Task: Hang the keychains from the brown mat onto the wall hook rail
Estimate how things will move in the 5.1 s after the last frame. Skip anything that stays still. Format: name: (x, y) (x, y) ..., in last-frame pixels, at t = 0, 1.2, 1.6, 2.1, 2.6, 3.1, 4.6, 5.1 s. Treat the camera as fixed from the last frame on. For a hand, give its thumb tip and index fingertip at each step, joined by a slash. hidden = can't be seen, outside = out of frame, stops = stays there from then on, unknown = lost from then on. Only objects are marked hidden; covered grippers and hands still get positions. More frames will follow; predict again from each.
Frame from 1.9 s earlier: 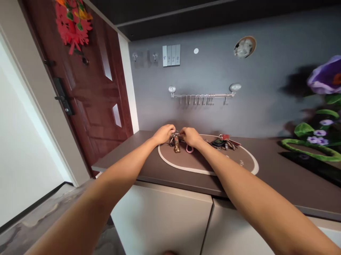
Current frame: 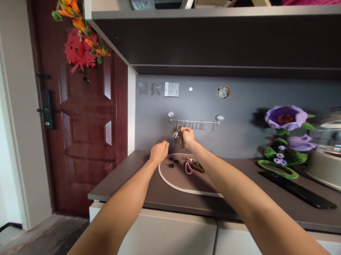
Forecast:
black-headed key on a ring: (170, 166) (170, 166) (170, 166) (172, 164) (173, 163) (174, 162) (180, 143) (182, 130)
left hand: (168, 144)/(167, 147) (170, 149)/(171, 151) (173, 161)/(175, 159) (169, 167)/(173, 164) (173, 166)/(172, 164) (175, 155)/(173, 155) (175, 150)/(175, 153) (174, 153)/(175, 156)
right hand: (181, 129)/(181, 129) (181, 140)/(184, 136) (179, 156)/(177, 154) (178, 160)/(174, 160) (177, 161)/(175, 162) (175, 158)/(172, 157) (181, 141)/(181, 143) (185, 126)/(183, 127)

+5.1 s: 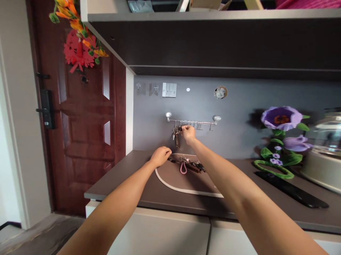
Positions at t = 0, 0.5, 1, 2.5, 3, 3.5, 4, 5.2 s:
small bunch of black-headed keys: (172, 160) (172, 160) (172, 160) hidden (171, 158) (172, 157) (174, 157) (183, 133)
right hand: (182, 126)/(181, 127) (183, 127)/(180, 128) (182, 131)/(179, 131) (175, 160)/(174, 161) (175, 157)/(173, 157) (175, 153)/(173, 153) (175, 152)/(175, 154) (186, 129)/(184, 130)

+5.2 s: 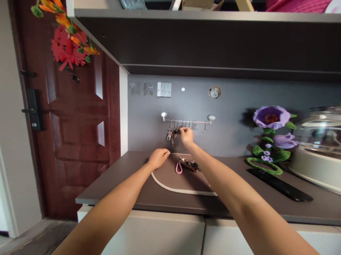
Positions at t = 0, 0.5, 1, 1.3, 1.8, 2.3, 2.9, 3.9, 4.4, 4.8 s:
single small key on a ring: hidden hidden hidden hidden hidden hidden hidden (178, 156) (180, 155) (181, 147)
left hand: (169, 153)/(169, 157) (169, 152)/(169, 157) (167, 152)/(169, 153) (169, 153)/(171, 152) (174, 153)/(176, 152) (175, 156)/(176, 151) (175, 157)/(176, 157) (179, 150)/(178, 150) (181, 149)/(180, 149) (178, 144)/(179, 146)
right hand: (182, 129)/(180, 129) (181, 128)/(179, 129) (182, 134)/(180, 133) (184, 140)/(184, 137) (186, 149)/(184, 146) (185, 152)/(181, 150) (185, 153)/(181, 151) (181, 152)/(179, 152) (181, 149)/(181, 151) (183, 143)/(183, 145)

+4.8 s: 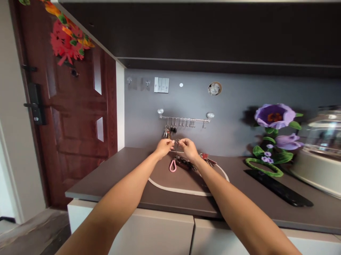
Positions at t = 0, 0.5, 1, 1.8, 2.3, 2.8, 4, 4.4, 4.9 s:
single small key on a ring: (176, 145) (180, 130) stops
left hand: (174, 141)/(175, 144) (174, 147)/(173, 151) (173, 148)/(173, 151) (174, 152)/(176, 152) (174, 154)/(178, 154) (172, 156)/(178, 156) (171, 149)/(174, 148) (169, 145)/(172, 145) (173, 143)/(174, 141)
right hand: (179, 141)/(179, 143) (183, 125)/(181, 126) (181, 127)/(179, 128) (186, 139)/(184, 138) (185, 153)/(183, 151) (183, 154)/(182, 153) (182, 154)/(181, 155) (182, 153)/(181, 154) (180, 146)/(179, 144)

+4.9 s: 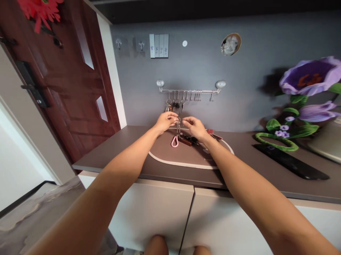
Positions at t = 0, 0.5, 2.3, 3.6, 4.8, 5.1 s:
silver keys on a ring: (178, 126) (180, 128) hidden (186, 108) stops
keychain with pink loop strap: (175, 141) (175, 141) (175, 141) (175, 141) (178, 136) (176, 131)
left hand: (176, 119)/(177, 116) (179, 120)/(180, 117) (177, 125)/(179, 127) (180, 135)/(179, 137) (177, 126)/(176, 127) (176, 120)/(177, 120)

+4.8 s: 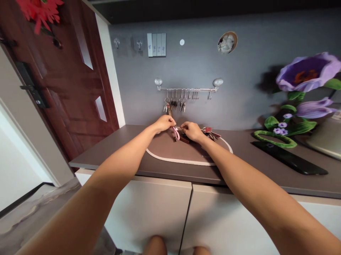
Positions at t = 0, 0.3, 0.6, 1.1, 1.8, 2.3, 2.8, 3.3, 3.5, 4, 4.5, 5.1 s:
keychain with pink loop strap: (176, 133) (174, 128) (170, 126) (172, 127) (185, 119) (187, 107) (187, 108) stops
keychain with brown leather strap: (184, 140) (184, 140) (184, 140) (184, 140) (184, 140) (184, 140) (184, 140) (184, 140) (184, 140) (184, 140) (181, 137) (175, 126)
left hand: (175, 124)/(175, 125) (175, 118)/(175, 118) (175, 115)/(175, 114) (179, 115)/(178, 115) (182, 122)/(183, 122) (181, 124)/(181, 126) (181, 125)/(180, 127) (181, 127)/(181, 129) (183, 128)/(184, 130) (182, 139)/(185, 138) (178, 136)/(180, 135) (176, 116)/(175, 117)
right hand: (183, 128)/(180, 128) (183, 126)/(180, 124) (184, 117)/(182, 116) (182, 118)/(181, 119) (193, 109)/(192, 112) (196, 97)/(194, 99) (194, 99)/(191, 102) (193, 105)/(191, 104) (193, 108)/(191, 106) (194, 122)/(192, 120) (194, 127)/(190, 125) (193, 127)/(189, 125)

